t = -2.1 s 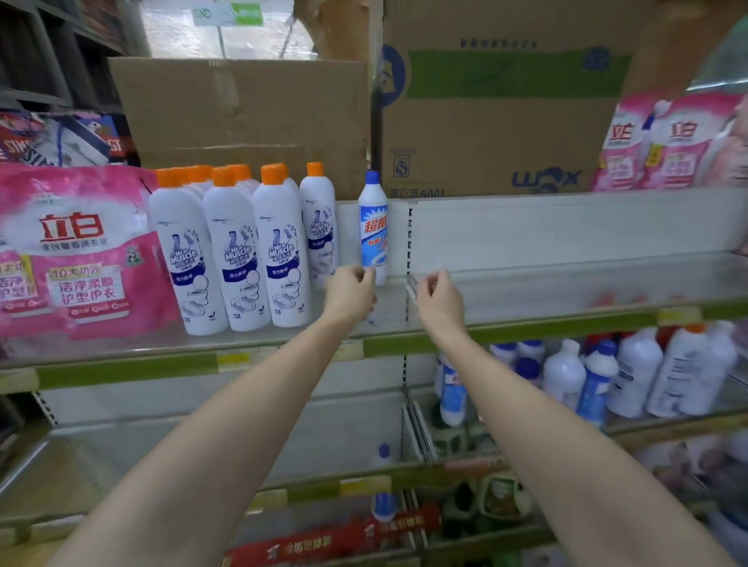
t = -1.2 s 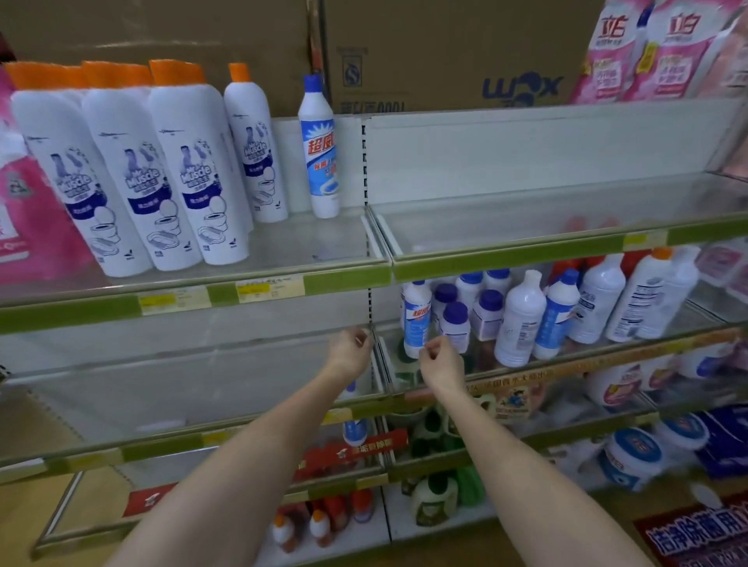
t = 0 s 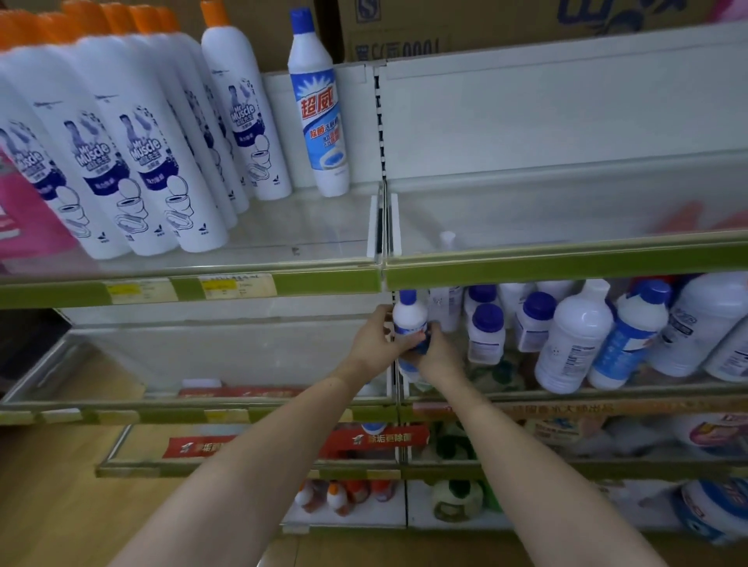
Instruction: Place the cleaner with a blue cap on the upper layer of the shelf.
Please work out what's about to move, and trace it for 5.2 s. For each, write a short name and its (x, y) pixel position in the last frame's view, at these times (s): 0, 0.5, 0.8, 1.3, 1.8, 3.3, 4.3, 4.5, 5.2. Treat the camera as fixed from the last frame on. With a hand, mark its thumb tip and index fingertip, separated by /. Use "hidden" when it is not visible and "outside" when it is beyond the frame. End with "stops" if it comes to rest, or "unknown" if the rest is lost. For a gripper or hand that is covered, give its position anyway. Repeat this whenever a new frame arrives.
white cleaner bottle with blue cap and blue label: (410, 336) (346, 376) (286, 434) (227, 487) (189, 489) (174, 409) (295, 138) (311, 132) (311, 123)
left hand: (421, 334)/(399, 313) (367, 358)/(350, 337) (320, 383)/(310, 378) (253, 402)/(274, 422) (234, 418)/(244, 419) (183, 334)/(183, 335) (303, 74)/(280, 64) (317, 68)/(287, 65) (312, 67)/(286, 71)
right hand: (400, 352)/(417, 332) (339, 388)/(365, 364) (288, 440)/(320, 405) (238, 489)/(268, 476) (174, 534)/(217, 484) (176, 446)/(196, 404) (288, 195)/(320, 166) (298, 186)/(330, 156) (300, 172)/(333, 148)

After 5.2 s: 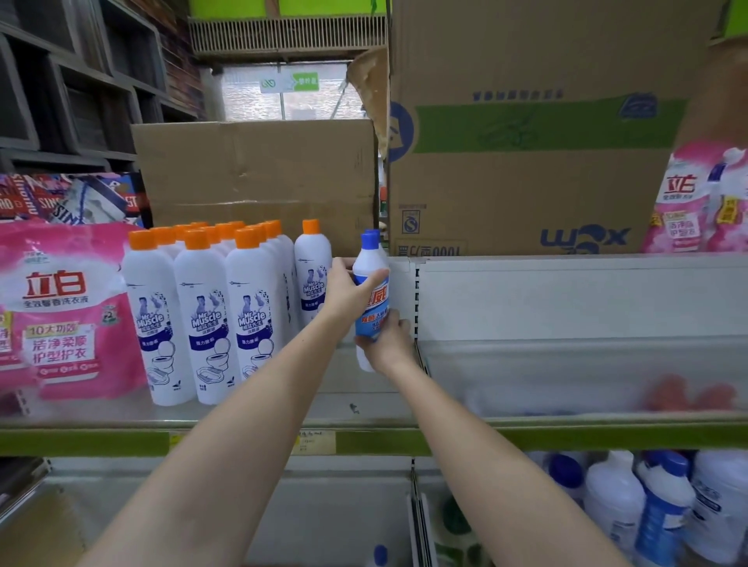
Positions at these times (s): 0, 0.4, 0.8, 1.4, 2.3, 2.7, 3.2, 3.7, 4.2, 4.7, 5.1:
white cleaner bottle with blue cap and blue label: (664, 512) (664, 512) (664, 512) (664, 512) (665, 505) (653, 503) (667, 533) outside outside outside outside
left hand: (384, 268)/(360, 267) (380, 277)/(363, 270) (368, 328)/(362, 323) (474, 452)/(470, 471) (634, 504)/(628, 515) (629, 501)/(630, 510) (615, 522)/(611, 532) outside/(552, 544) outside outside/(253, 561) (259, 538)/(265, 535)
right hand: (356, 336)/(383, 317) (355, 341)/(384, 325) (400, 367)/(412, 360) (525, 517)/(532, 519) (657, 536)/(682, 532) (641, 518)/(684, 513) (646, 545)/(671, 531) outside outside outside outside

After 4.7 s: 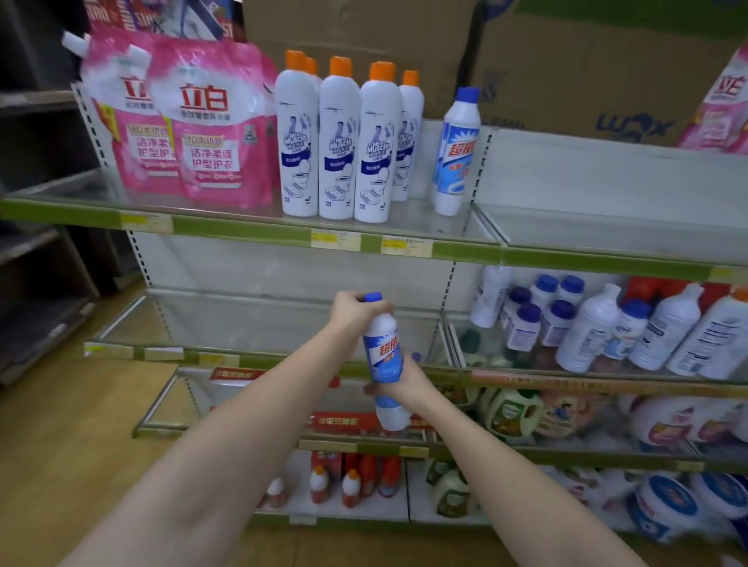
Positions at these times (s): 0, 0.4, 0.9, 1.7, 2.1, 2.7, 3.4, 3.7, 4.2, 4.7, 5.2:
white cleaner bottle with blue cap and blue label: (385, 360) (388, 339) (397, 323) (405, 270) (450, 163) (472, 163) (472, 160) (471, 161) (465, 162) stops
left hand: (396, 310)/(382, 309) (404, 283)/(391, 294) (416, 263)/(409, 270) (435, 219)/(425, 220) (490, 87)/(477, 102) (501, 97)/(488, 97) (487, 105)/(474, 112) (486, 105)/(472, 112) (483, 103)/(467, 109) (479, 116)/(466, 123) (457, 181)/(447, 193)
right hand: (360, 388)/(379, 363) (368, 363)/(396, 352) (369, 369)/(384, 356) (376, 305)/(402, 288) (414, 210)/(438, 196) (441, 194)/(463, 191) (446, 188)/(467, 183) (445, 189)/(467, 186) (442, 192)/(462, 187) (439, 188)/(464, 184) (486, 217)/(489, 214)

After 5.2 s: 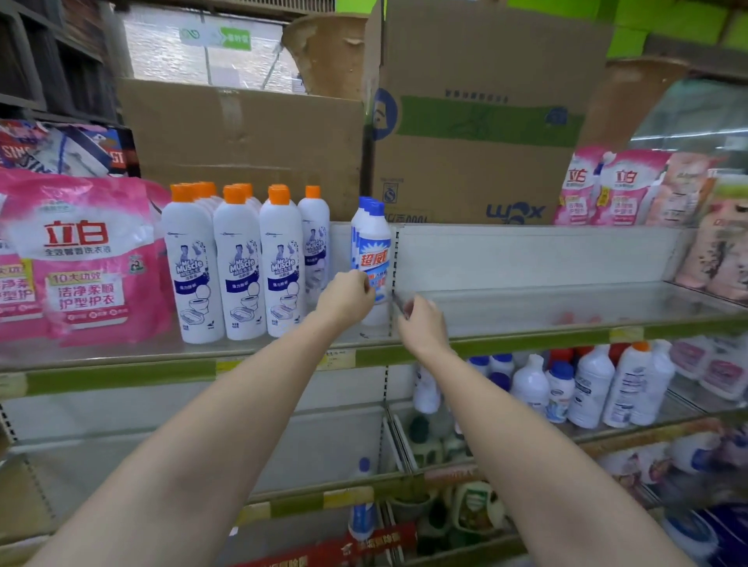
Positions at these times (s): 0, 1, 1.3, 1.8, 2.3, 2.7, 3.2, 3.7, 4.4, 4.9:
white cleaner bottle with orange cap: (626, 386) (626, 386) (626, 386) (626, 386) (626, 386) (626, 386) (626, 384) (626, 391) (576, 452) (510, 471)
left hand: (369, 287)/(360, 299) (507, 385)/(509, 396) (534, 390)/(530, 398) (523, 388)/(524, 398) (560, 389)/(556, 395) (619, 371)/(617, 377) (653, 357)/(635, 353) (660, 372)/(642, 364) (574, 385)/(563, 404) (528, 415)/(500, 419)
right hand: (404, 317)/(406, 313) (550, 404)/(555, 406) (559, 401)/(564, 403) (545, 392)/(549, 392) (590, 394)/(593, 395) (643, 379)/(644, 378) (638, 377)/(636, 364) (638, 396)/(633, 382) (591, 454)/(583, 445) (519, 481)/(512, 465)

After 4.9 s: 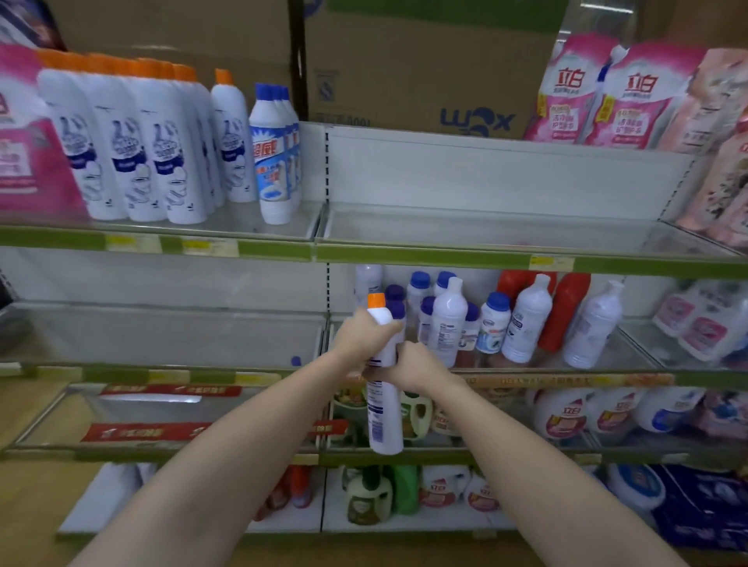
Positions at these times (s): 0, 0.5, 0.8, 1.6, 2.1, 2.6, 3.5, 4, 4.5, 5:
white cleaner bottle with orange cap: (382, 374) (349, 347) (337, 337) (237, 209) (222, 150) (221, 151) (233, 141) (230, 142) (230, 150) (230, 150)
left hand: (399, 324)/(376, 325) (375, 280)/(333, 293) (351, 264)/(321, 283) (250, 132)/(240, 141) (238, 89)/(215, 59) (226, 93)/(209, 61) (226, 99)/(229, 63) (222, 89)/(222, 66) (196, 100)/(198, 99) (236, 202)/(233, 201)
right hand: (360, 375)/(372, 365) (339, 363)/(334, 342) (323, 349)/(323, 336) (196, 226)/(240, 215) (190, 160)/(245, 162) (201, 181)/(246, 166) (226, 187)/(252, 176) (224, 185)/(249, 178) (217, 182)/(225, 175) (245, 262)/(248, 268)

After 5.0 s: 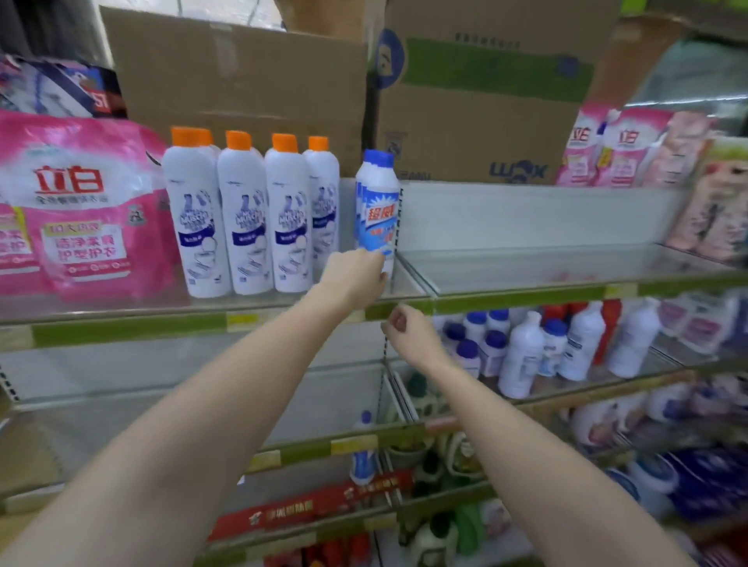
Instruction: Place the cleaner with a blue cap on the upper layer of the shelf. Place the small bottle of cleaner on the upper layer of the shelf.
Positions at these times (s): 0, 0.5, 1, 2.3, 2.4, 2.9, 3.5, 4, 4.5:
small white bottle with purple-blue cap: (466, 359) (466, 359) (466, 359) (427, 388) (428, 396) (423, 474) (427, 512) (438, 504) (452, 500)
left hand: (383, 267)/(371, 266) (388, 378)/(387, 378) (432, 374)/(431, 370) (393, 405)/(389, 403) (387, 415)/(384, 411) (388, 482)/(385, 481) (382, 524)/(383, 523) (387, 524)/(386, 524) (391, 518)/(393, 515)
right hand: (385, 325)/(391, 331) (428, 392)/(431, 396) (468, 370)/(471, 368) (420, 379)/(417, 389) (419, 386)/(413, 395) (432, 443)/(411, 460) (433, 490)/(416, 503) (450, 476)/(417, 497) (454, 466)/(434, 486)

